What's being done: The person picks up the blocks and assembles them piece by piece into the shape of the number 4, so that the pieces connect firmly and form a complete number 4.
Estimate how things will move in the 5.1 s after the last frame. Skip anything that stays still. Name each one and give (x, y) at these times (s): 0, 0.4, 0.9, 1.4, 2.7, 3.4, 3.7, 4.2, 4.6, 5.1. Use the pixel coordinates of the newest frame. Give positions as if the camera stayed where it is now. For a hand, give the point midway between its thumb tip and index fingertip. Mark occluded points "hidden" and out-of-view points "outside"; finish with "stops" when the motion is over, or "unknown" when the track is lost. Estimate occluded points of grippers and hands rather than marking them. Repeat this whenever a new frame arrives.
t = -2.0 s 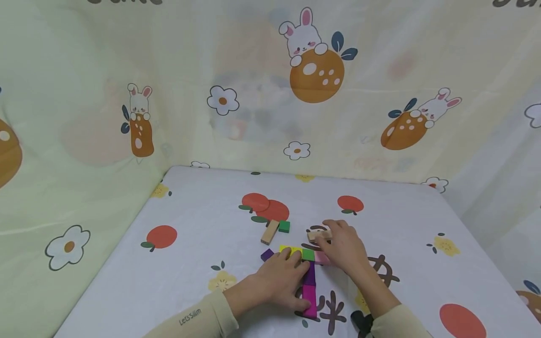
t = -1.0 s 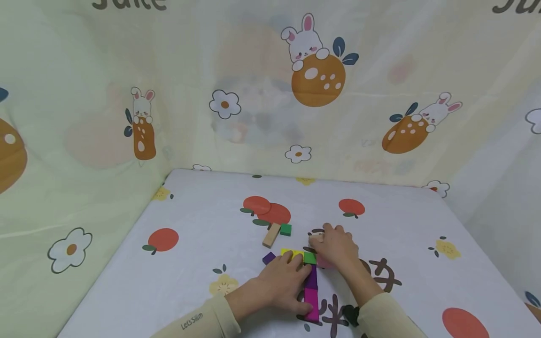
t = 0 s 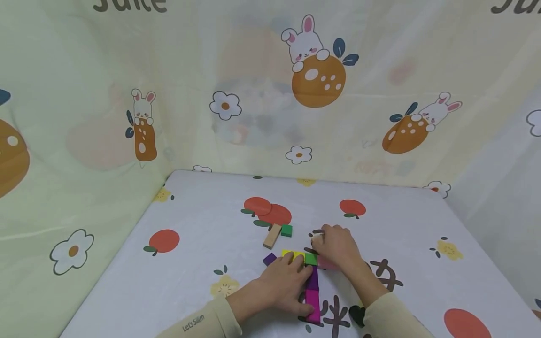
right hand: (328, 234) (322, 236) (317, 238) (316, 238) (313, 245) (313, 247) (316, 256) (314, 267) (310, 275) (310, 276)

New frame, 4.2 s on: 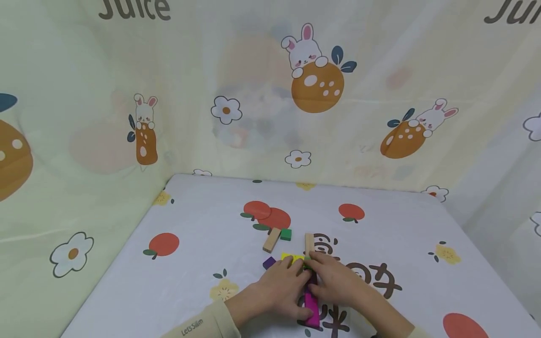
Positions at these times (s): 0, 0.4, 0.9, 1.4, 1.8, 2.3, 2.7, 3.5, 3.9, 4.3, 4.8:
left hand: (320, 288) (320, 288) (321, 288) (322, 287) (320, 287) (314, 285) (303, 275) (284, 267) (283, 265) (282, 264) (282, 260)
right hand: (314, 271) (310, 278) stops

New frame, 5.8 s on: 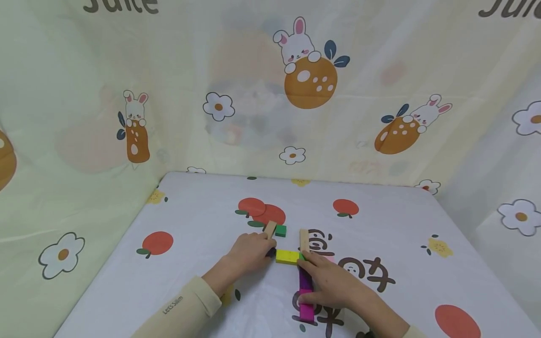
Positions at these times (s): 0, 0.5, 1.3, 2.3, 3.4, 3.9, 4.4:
left hand: (280, 253) (280, 253) (290, 265) (295, 275) stops

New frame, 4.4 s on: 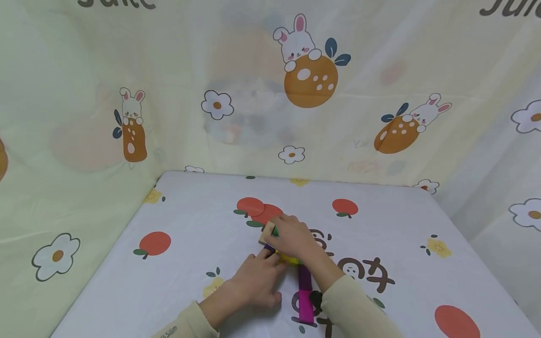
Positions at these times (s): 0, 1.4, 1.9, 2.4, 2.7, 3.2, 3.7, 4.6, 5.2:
right hand: (278, 227) (268, 230) (268, 232) (273, 236) (275, 235) (280, 233) stops

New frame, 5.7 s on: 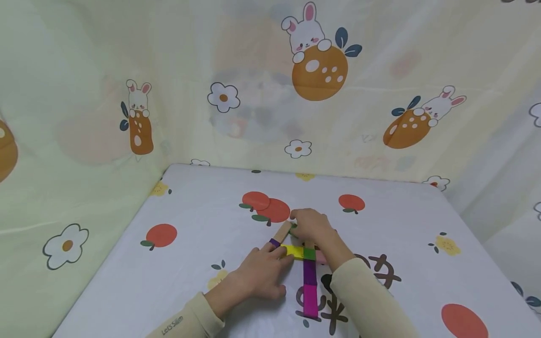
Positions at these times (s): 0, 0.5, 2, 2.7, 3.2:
small dark green block: (293, 226) (294, 228) (291, 215) stops

